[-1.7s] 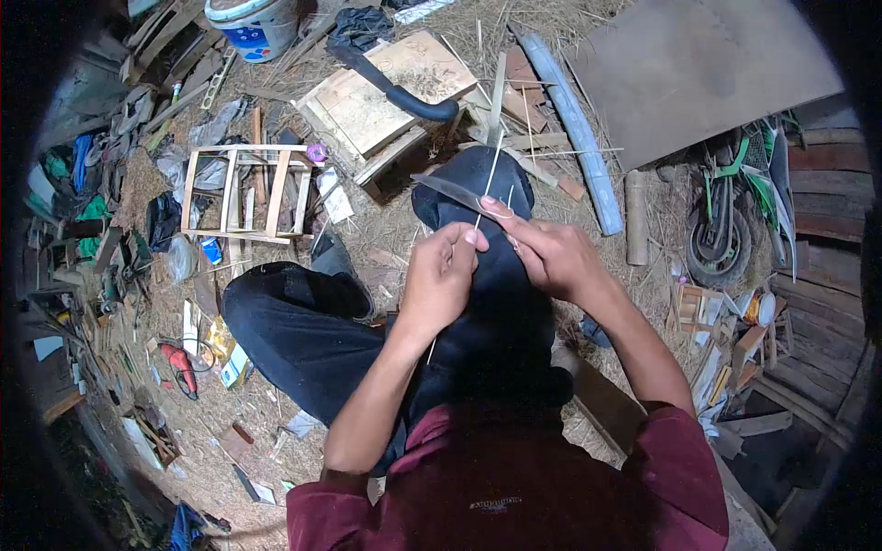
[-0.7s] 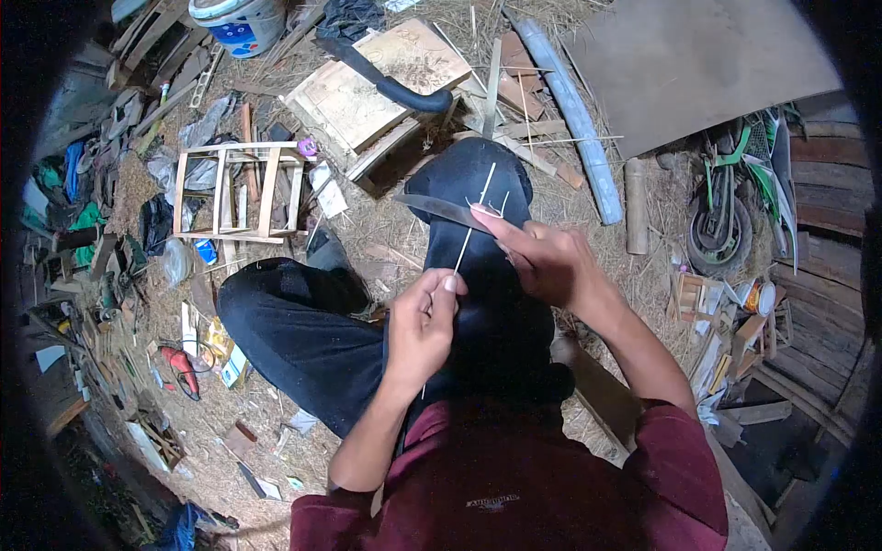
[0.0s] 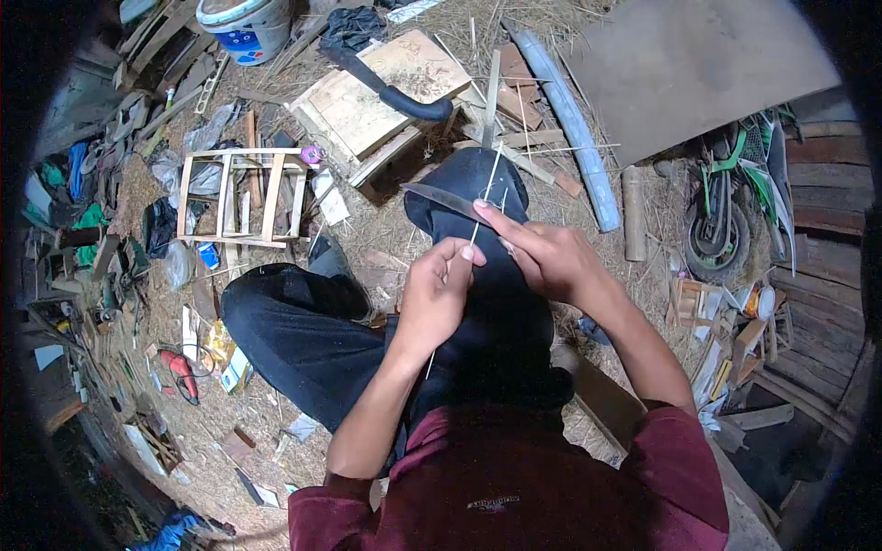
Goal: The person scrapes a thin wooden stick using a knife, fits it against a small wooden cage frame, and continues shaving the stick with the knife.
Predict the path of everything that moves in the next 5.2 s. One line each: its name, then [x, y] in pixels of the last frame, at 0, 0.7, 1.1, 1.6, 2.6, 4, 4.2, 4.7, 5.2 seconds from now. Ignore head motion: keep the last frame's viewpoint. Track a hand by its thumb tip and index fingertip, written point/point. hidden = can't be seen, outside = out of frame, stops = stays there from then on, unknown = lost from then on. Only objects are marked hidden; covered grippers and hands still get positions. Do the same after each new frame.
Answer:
thin wooden stick: [467, 256] [456, 296] [450, 291] [435, 250] [447, 208] [442, 261] [442, 220] [445, 232] [448, 208]
black-handled pointed knife: [471, 211] [557, 152] [512, 114] [522, 100] [451, 229] [461, 214] [447, 240] [452, 230] [453, 240]
left hand: [470, 246]/[482, 263] [445, 297]/[462, 315] [435, 297]/[460, 309] [423, 285]/[442, 291] [434, 272]/[447, 286] [405, 347]/[414, 365] [423, 278]/[434, 292] [421, 327]/[429, 334] [428, 292]/[439, 310]
right hand: [514, 247]/[482, 207] [534, 192]/[535, 159] [482, 156]/[488, 134] [509, 141]/[507, 100] [494, 257]/[456, 224] [498, 250]/[469, 212] [494, 265]/[455, 235] stops

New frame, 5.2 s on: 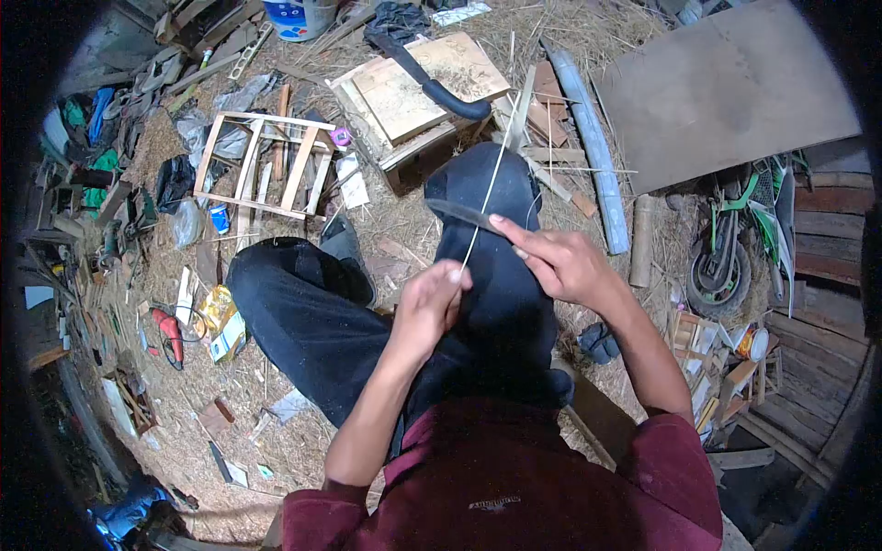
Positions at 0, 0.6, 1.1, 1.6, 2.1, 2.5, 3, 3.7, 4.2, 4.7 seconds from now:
thin wooden stick: [489, 191] [477, 222] [484, 220] [492, 175] [464, 265] [456, 228] [386, 191] [423, 186] [429, 199] [433, 248]
black-handled pointed knife: [489, 223] [493, 211] [495, 209] [490, 221] [514, 186] [504, 119] [424, 31] [423, 232] [428, 224] [447, 201]
left hand: [458, 269]/[466, 288] [432, 305]/[439, 312] [446, 310]/[447, 312] [464, 257]/[469, 265] [421, 348]/[427, 361] [419, 326]/[430, 339] [371, 298]/[399, 301] [417, 252]/[427, 258] [415, 268]/[419, 266] [405, 332]/[406, 326]
right hand: [526, 252]/[498, 214] [525, 248]/[502, 207] [530, 245]/[504, 205] [526, 251]/[495, 214] [533, 231]/[527, 185] [477, 149]/[476, 137] [389, 80]/[398, 79] [465, 255]/[423, 225] [471, 250]/[426, 217] [478, 232]/[449, 193]

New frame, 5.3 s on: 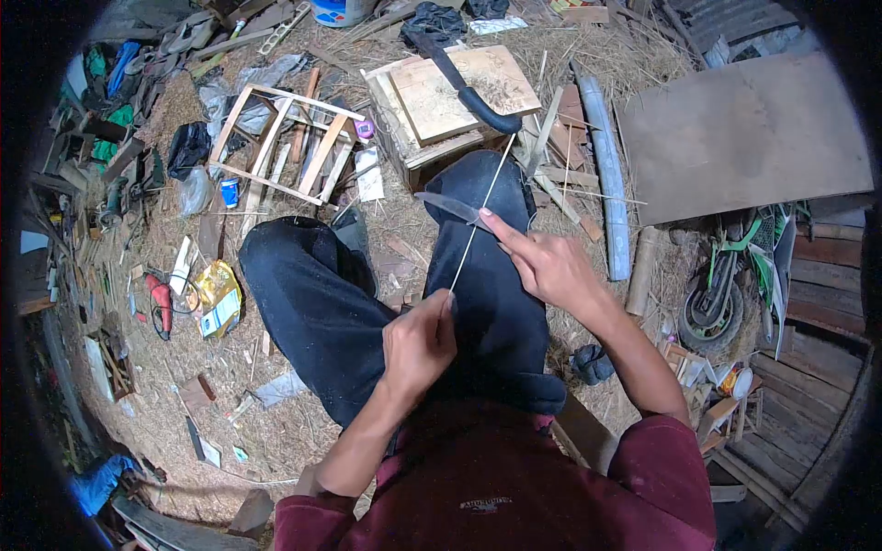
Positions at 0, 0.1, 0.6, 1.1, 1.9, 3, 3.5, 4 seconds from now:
thin wooden stick: [475, 225] [471, 230] [437, 269] [430, 222] [380, 271] [457, 265] [464, 253] [454, 306]
black-handled pointed knife: [480, 219] [479, 220] [527, 194] [479, 88] [401, 87] [475, 223] [479, 225] [504, 208]
left hand: [446, 304]/[447, 295] [438, 312]/[436, 304] [409, 350]/[412, 346] [412, 322]/[426, 327] [373, 270]/[397, 272] [456, 267]/[456, 268] [461, 258]/[462, 262] [452, 310]/[451, 307]
right hand: [514, 253]/[485, 214] [512, 254]/[486, 214] [531, 213]/[539, 172] [448, 123]/[449, 118] [369, 136]/[377, 128] [505, 252]/[481, 211] [515, 259]/[490, 222] [518, 239]/[512, 195]

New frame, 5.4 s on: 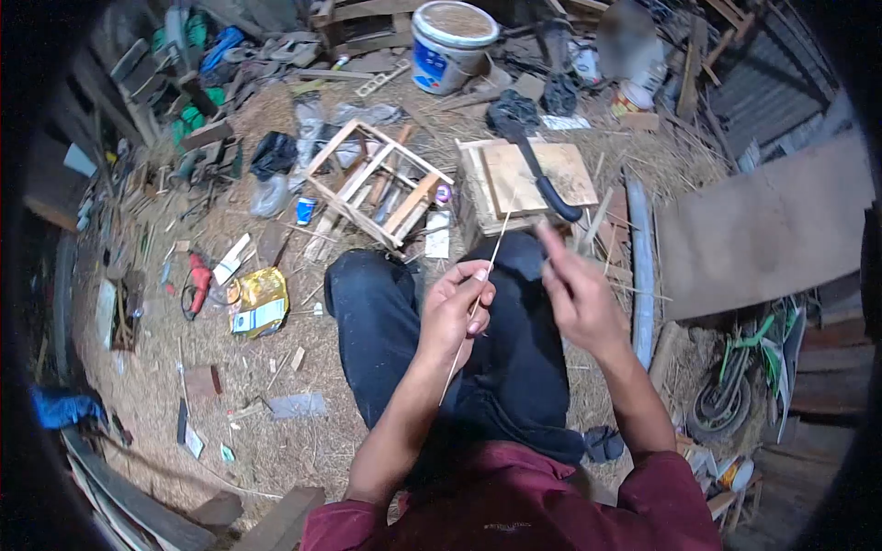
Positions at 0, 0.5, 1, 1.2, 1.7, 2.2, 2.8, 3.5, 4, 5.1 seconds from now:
thin wooden stick: [475, 303] [515, 291] [513, 328] [537, 284] [508, 339] [525, 310] [510, 331] [530, 314] [528, 312] [525, 334]
black-handled pointed knife: [543, 227] [527, 281] [552, 274] [543, 286] [559, 269] [548, 277] [603, 260] [594, 219] [573, 265] [563, 296]
left hand: [481, 270]/[490, 267] [514, 288]/[514, 286] [508, 330]/[512, 326] [525, 287]/[529, 284] [504, 333]/[508, 331] [519, 317]/[522, 309] [498, 339]/[506, 330] [523, 312]/[529, 312] [535, 289]/[538, 294] [532, 321]/[533, 326]
right hand: [547, 269]/[542, 225] [553, 308]/[532, 277] [571, 304]/[557, 268] [570, 310]/[549, 279] [574, 302]/[563, 268] [569, 306]/[555, 270] [591, 267]/[596, 247] [571, 240]/[571, 252] [590, 265]/[587, 292] [584, 289]/[584, 309]

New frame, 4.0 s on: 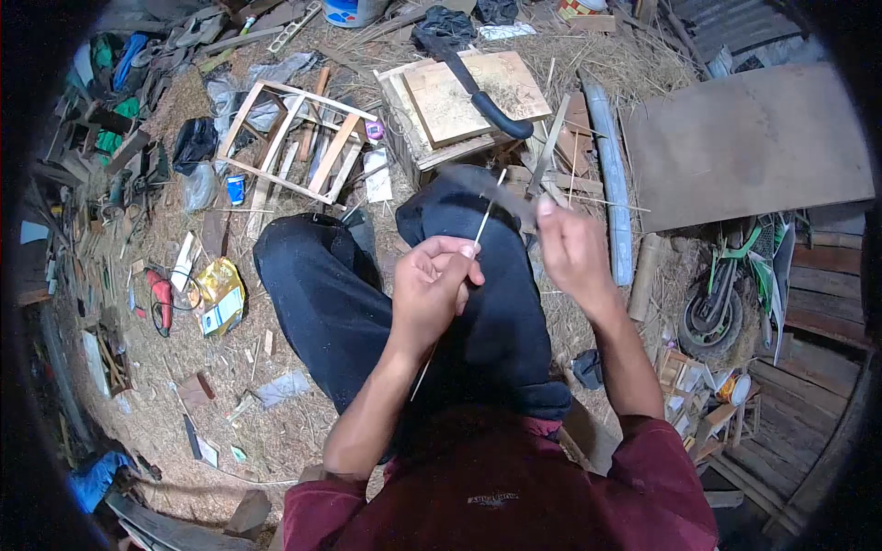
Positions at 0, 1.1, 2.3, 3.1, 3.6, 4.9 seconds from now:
thin wooden stick: [464, 277] [468, 302] [468, 302] [469, 303] [480, 275] [473, 286]
black-handled pointed knife: [518, 205] [512, 241] [512, 232] [506, 234] [505, 242] [511, 242]
left hand: [469, 247]/[476, 250] [473, 284]/[477, 289] [471, 282]/[478, 291] [469, 286]/[479, 295] [490, 248]/[496, 257] [477, 268]/[483, 273]
right hand: [540, 204]/[542, 235] [537, 232]/[542, 254] [535, 222]/[540, 245] [533, 224]/[538, 248] stops

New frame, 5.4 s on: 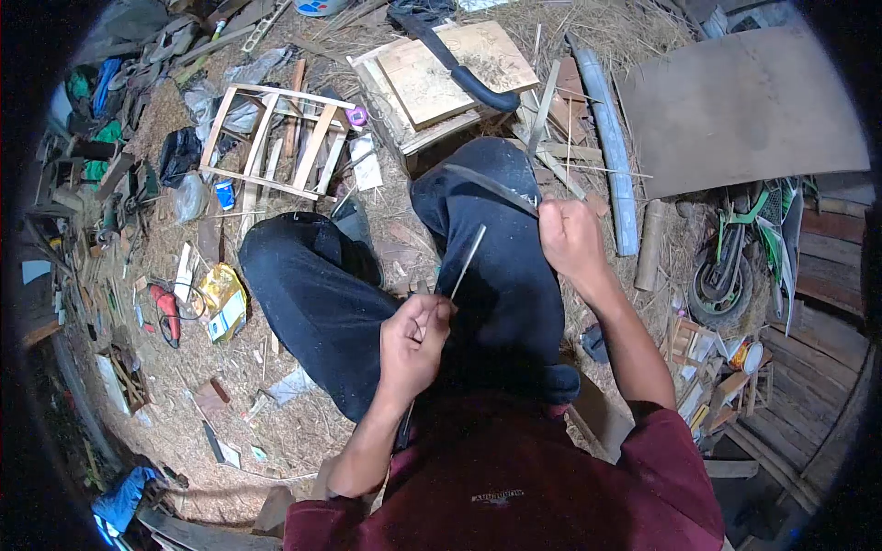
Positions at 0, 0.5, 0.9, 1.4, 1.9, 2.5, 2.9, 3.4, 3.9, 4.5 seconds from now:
thin wooden stick: [442, 321] [396, 298] [427, 247] [445, 231] [453, 270] [455, 273] [460, 240] [470, 236] [457, 260] [452, 283]
black-handled pointed knife: [518, 201] [435, 112] [535, 108] [475, 228] [493, 217] [495, 225] [484, 233] [492, 238] [497, 226] [507, 204]
left hand: [445, 305]/[451, 307] [395, 263]/[410, 259] [416, 266]/[433, 274] [433, 253]/[443, 260] [433, 312]/[438, 311] [438, 316]/[445, 320] [443, 271]/[459, 284] [447, 271]/[450, 274] [439, 307]/[436, 301] [428, 336]/[427, 326]
right hand: [544, 191]/[548, 228] [411, 168]/[418, 171] [509, 98]/[509, 123] [494, 218]/[508, 239] [513, 213]/[524, 234] [516, 216]/[526, 234] [506, 223]/[519, 240] [516, 226]/[527, 245] [518, 222]/[527, 237] [530, 204]/[534, 226]

